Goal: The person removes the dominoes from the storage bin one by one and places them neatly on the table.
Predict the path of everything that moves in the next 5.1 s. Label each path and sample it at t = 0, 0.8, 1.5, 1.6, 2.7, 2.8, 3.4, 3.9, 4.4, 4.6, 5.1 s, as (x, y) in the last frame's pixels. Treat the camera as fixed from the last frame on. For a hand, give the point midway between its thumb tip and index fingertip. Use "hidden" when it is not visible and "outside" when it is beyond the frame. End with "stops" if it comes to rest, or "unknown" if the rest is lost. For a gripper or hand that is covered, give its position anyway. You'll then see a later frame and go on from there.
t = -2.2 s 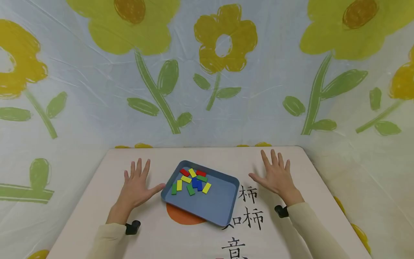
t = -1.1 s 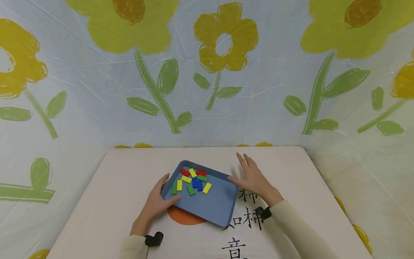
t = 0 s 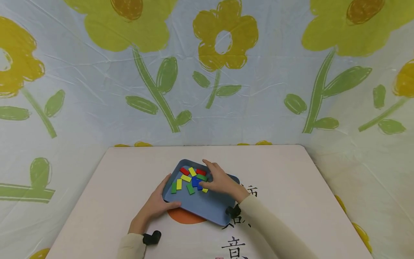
yellow domino: (206, 189) (207, 187) (205, 187) (205, 188) (211, 183) (212, 182) (233, 167) (245, 170) (244, 176) stops
right hand: (201, 172) (205, 187) (204, 190) (204, 190) (210, 186) (212, 185) (232, 170) (246, 172) (245, 178) stops

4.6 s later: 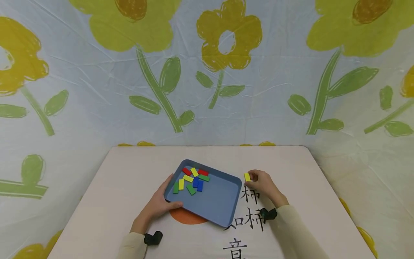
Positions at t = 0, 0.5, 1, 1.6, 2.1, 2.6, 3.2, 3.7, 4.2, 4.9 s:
right hand: (248, 180) (249, 181) (250, 177) (229, 167) (206, 184) (202, 188) (197, 188) (199, 188) (199, 190) (203, 185)

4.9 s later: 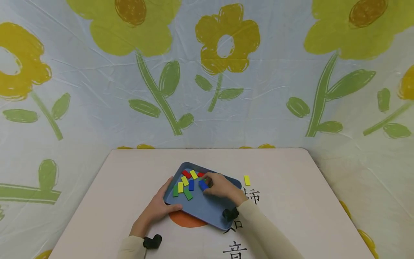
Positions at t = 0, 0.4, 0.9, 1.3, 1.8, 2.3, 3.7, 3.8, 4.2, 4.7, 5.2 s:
blue domino: (203, 185) (211, 176) (228, 166) (240, 165) (252, 175) (252, 180) stops
right hand: (203, 187) (211, 178) (228, 168) (241, 168) (253, 178) (254, 182) (252, 175) (248, 173) (229, 169) (209, 183) (207, 185)

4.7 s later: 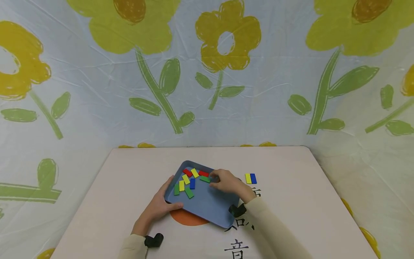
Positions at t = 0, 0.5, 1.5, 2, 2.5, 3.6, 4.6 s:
green domino: (205, 179) (205, 179) (202, 185) (203, 185) (205, 184) (220, 167) (246, 166)
right hand: (210, 181) (208, 184) (203, 188) (201, 188) (203, 187) (219, 170) (246, 169)

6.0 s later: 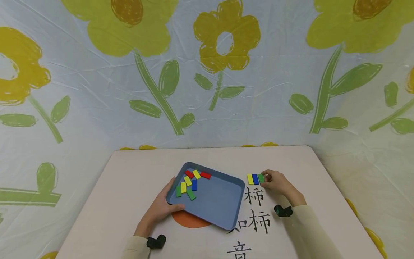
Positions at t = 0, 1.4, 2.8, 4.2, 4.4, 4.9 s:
right hand: (262, 181) (262, 181) (264, 177) (217, 169) (208, 176) (197, 187)

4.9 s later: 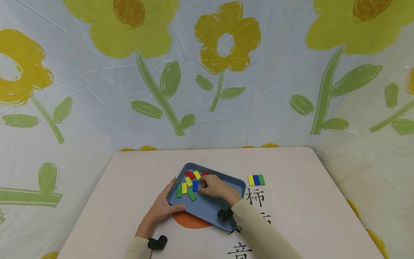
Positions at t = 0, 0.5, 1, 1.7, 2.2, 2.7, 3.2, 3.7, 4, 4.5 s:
blue domino: (195, 186) (195, 186) (195, 186) (203, 182) (217, 172) (238, 166) (259, 171) (267, 178) stops
right hand: (198, 188) (194, 188) (194, 188) (203, 182) (217, 173) (239, 168) (260, 173) (269, 181) stops

